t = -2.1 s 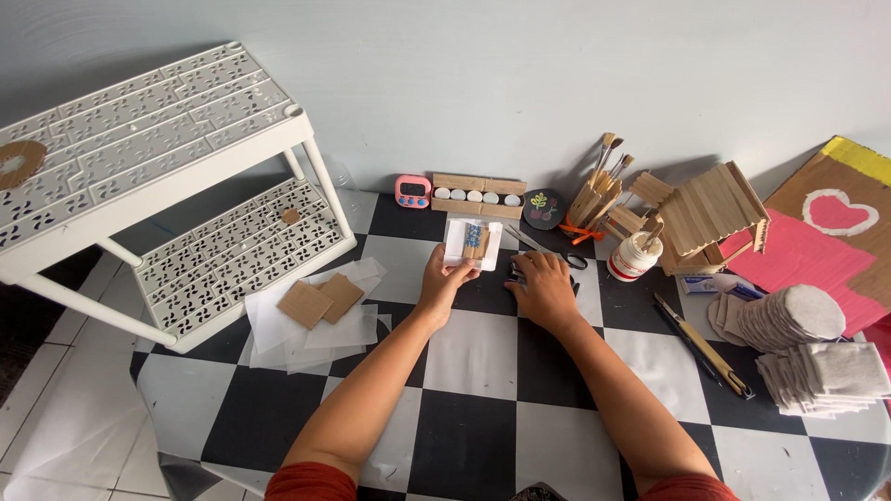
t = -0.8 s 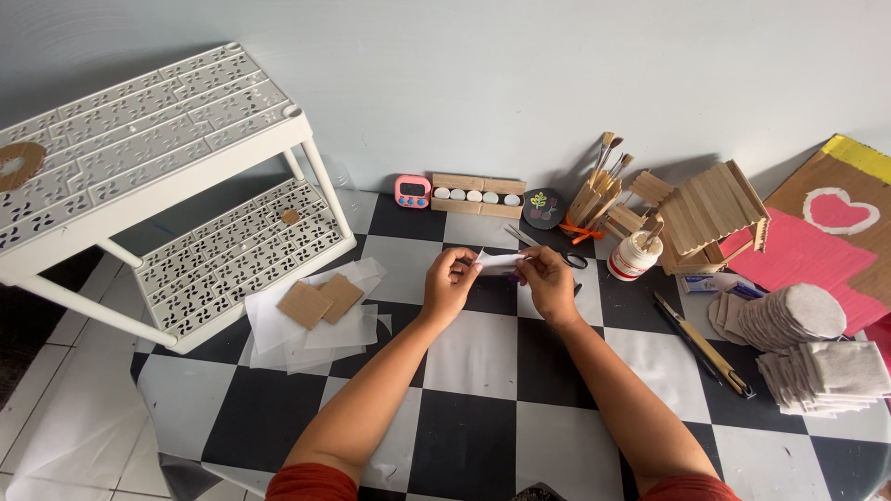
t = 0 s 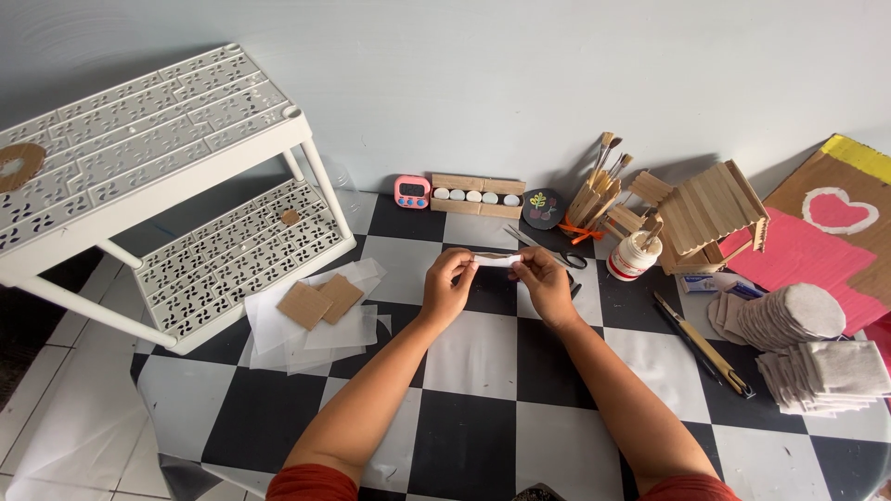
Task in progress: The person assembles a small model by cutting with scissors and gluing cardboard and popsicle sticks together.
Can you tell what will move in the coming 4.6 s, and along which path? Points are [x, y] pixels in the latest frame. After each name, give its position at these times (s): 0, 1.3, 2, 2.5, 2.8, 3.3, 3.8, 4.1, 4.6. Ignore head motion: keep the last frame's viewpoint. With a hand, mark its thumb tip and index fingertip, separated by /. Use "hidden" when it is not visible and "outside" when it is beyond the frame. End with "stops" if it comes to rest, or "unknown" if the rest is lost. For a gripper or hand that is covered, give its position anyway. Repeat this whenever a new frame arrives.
white fabric-wrapped cardboard square: [496, 260] [493, 254] [496, 258] [479, 244] [482, 246] [493, 252] [495, 254] [495, 256] [501, 257]
left hand: [476, 262]/[476, 263] [471, 264]/[458, 231] [476, 269]/[487, 270] [461, 259]/[465, 260] [464, 258]/[447, 255] [474, 263]/[456, 258] [477, 265]/[459, 259] [481, 270]/[463, 252] [489, 277]/[481, 258]
right hand: [515, 263]/[514, 263] [509, 268]/[518, 253] [515, 267]/[525, 247] [507, 288]/[523, 260] [501, 273]/[512, 254] [511, 263]/[509, 253] [515, 260]/[508, 257] [516, 261]/[509, 261] [499, 274]/[501, 280]

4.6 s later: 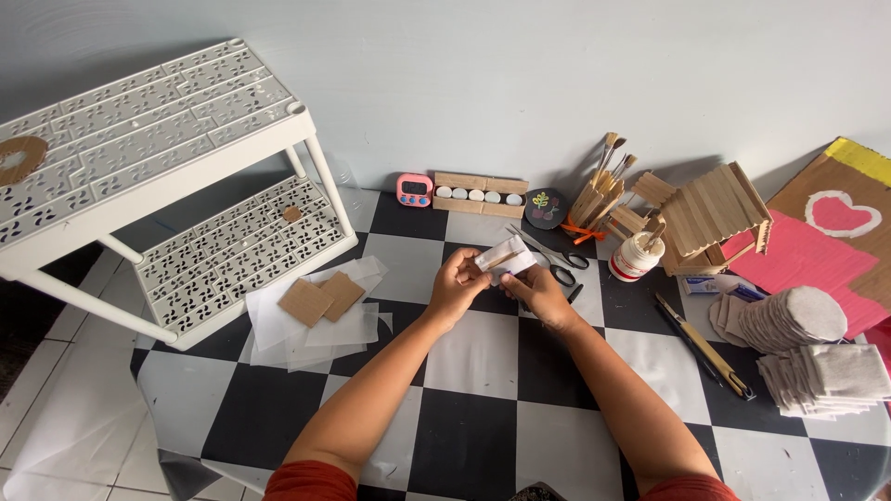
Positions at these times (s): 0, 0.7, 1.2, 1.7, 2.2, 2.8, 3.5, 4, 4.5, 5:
white fabric-wrapped cardboard square: [504, 257] [508, 260] [501, 279] [490, 267] [501, 279] [630, 257] [888, 347] [864, 342] [873, 371] hidden
small purple stapler: [518, 273] [514, 278] [543, 280] [571, 281] [598, 283] stops
left hand: [492, 277]/[484, 258] [483, 274]/[485, 259] [482, 264]/[487, 270] [480, 274]/[465, 252] [489, 279]/[492, 263] [585, 278]/[592, 255] [806, 362]/[853, 340] [799, 354]/[827, 336] [589, 277]/[592, 281] [374, 293]/[367, 291]
right hand: [501, 275]/[503, 280] [495, 282]/[501, 296] [490, 294]/[490, 271] [546, 263]/[566, 232] [513, 274]/[514, 255] [648, 247]/[651, 231] outside [876, 345]/outside [644, 289]/[645, 279] [422, 311]/[416, 312]

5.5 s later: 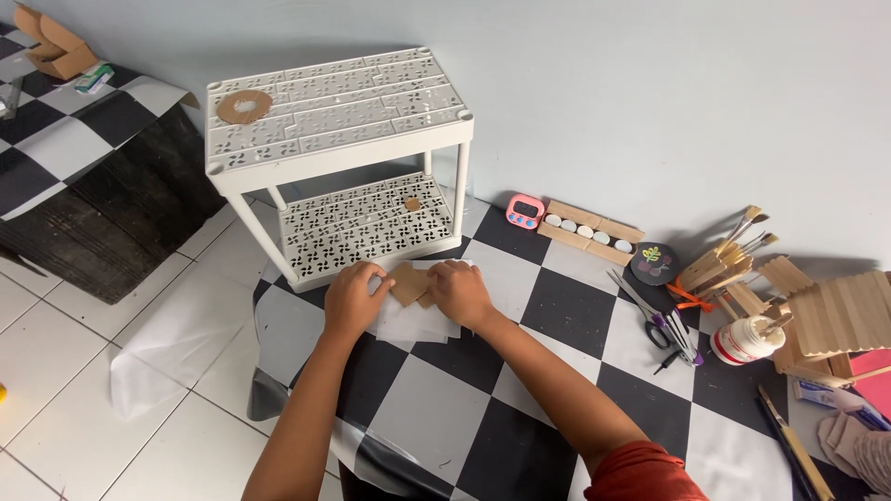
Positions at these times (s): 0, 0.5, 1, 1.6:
brown cardboard square: [405, 285] [407, 272] [465, 259] [592, 269]
white fabric sheet: [379, 288] [370, 279] [415, 225] [531, 254]
left hand: [387, 282]/[380, 276] [372, 285]/[370, 268] [390, 225]/[405, 219] [521, 255]/[518, 239]
right hand: [434, 284]/[430, 276] [418, 290]/[421, 265] [479, 269]/[477, 264] [607, 283]/[607, 272]

